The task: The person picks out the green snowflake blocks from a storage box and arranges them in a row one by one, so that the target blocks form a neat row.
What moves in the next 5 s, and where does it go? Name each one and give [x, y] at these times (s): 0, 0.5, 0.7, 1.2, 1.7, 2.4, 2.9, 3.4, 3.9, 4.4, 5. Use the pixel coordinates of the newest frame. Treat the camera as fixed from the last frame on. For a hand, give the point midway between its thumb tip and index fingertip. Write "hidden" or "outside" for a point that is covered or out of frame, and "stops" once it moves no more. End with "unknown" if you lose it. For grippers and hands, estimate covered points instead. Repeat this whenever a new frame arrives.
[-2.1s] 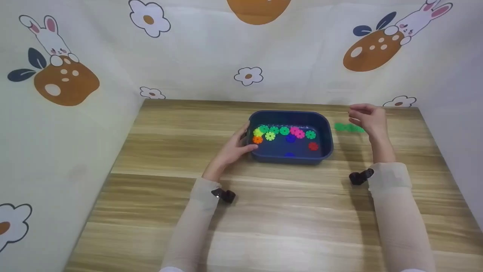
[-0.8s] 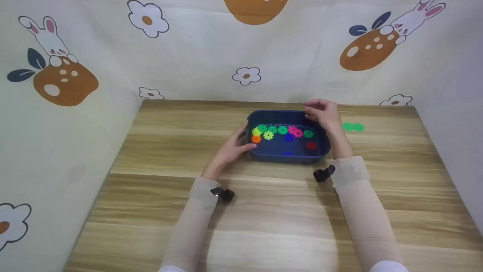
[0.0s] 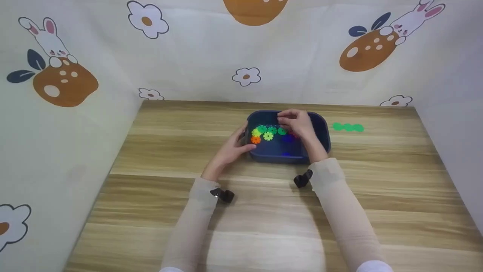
green snowflake block: [272, 131] hidden hidden hidden hidden [264, 124] [286, 112] [311, 104] [339, 103] [358, 107] [372, 116]
right hand: [276, 119] [264, 127] [260, 130] [250, 135] [250, 134] [264, 123] [286, 111] [312, 104] [338, 103] [358, 107] [372, 118]

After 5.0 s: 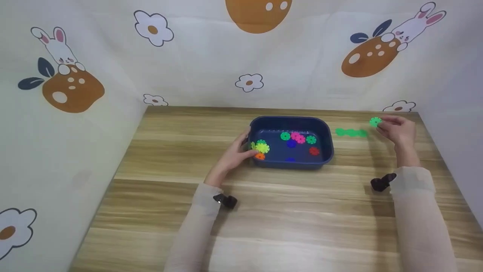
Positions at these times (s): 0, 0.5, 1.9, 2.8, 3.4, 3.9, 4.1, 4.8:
green snowflake block: [375, 122] [375, 130] [372, 134] stops
right hand: [375, 123] [374, 130] [376, 132] [373, 129] [365, 124] [350, 120] [345, 119] [304, 126]

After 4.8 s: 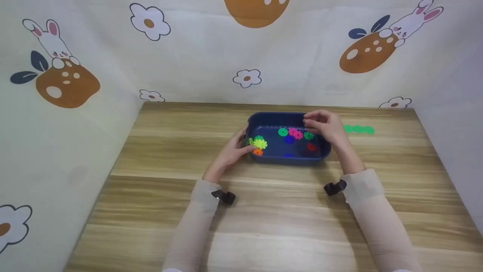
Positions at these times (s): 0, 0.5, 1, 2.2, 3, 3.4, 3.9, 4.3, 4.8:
green snowflake block: [259, 139] [259, 139] [254, 141] [255, 142] [269, 126] [286, 117] [311, 107] [330, 103] [351, 104]
right hand: [302, 121] [269, 130] [256, 138] [253, 141] [269, 125] [287, 115] [312, 105] [329, 102] [351, 103]

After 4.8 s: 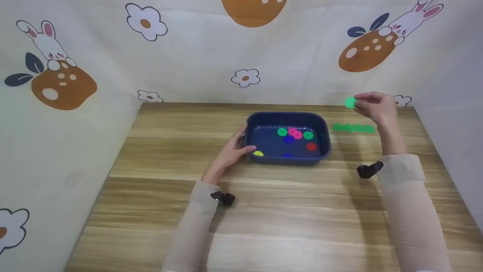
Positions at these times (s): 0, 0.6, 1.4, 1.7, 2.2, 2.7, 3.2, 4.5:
green snowflake block: [350, 103] [374, 110] [383, 127] [381, 130] stops
right hand: [350, 103] [375, 110] [382, 127] [382, 129] [382, 126] [372, 115] [341, 108] [277, 134]

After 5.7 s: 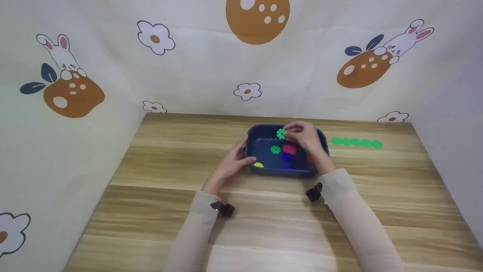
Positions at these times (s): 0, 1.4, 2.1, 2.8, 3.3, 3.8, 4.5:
green snowflake block: [281, 134] [379, 121] [392, 141] [388, 145] stops
right hand: [282, 134] [378, 121] [391, 141] [388, 146] [393, 145] unknown

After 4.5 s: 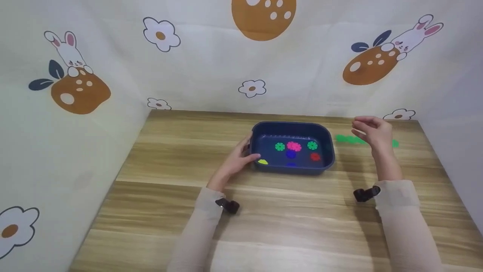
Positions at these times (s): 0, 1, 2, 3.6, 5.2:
green snowflake block: [280, 147] [280, 147] [279, 146] [326, 118] [405, 145]
right hand: [351, 123] [286, 135] [278, 148] [324, 117] [406, 146]

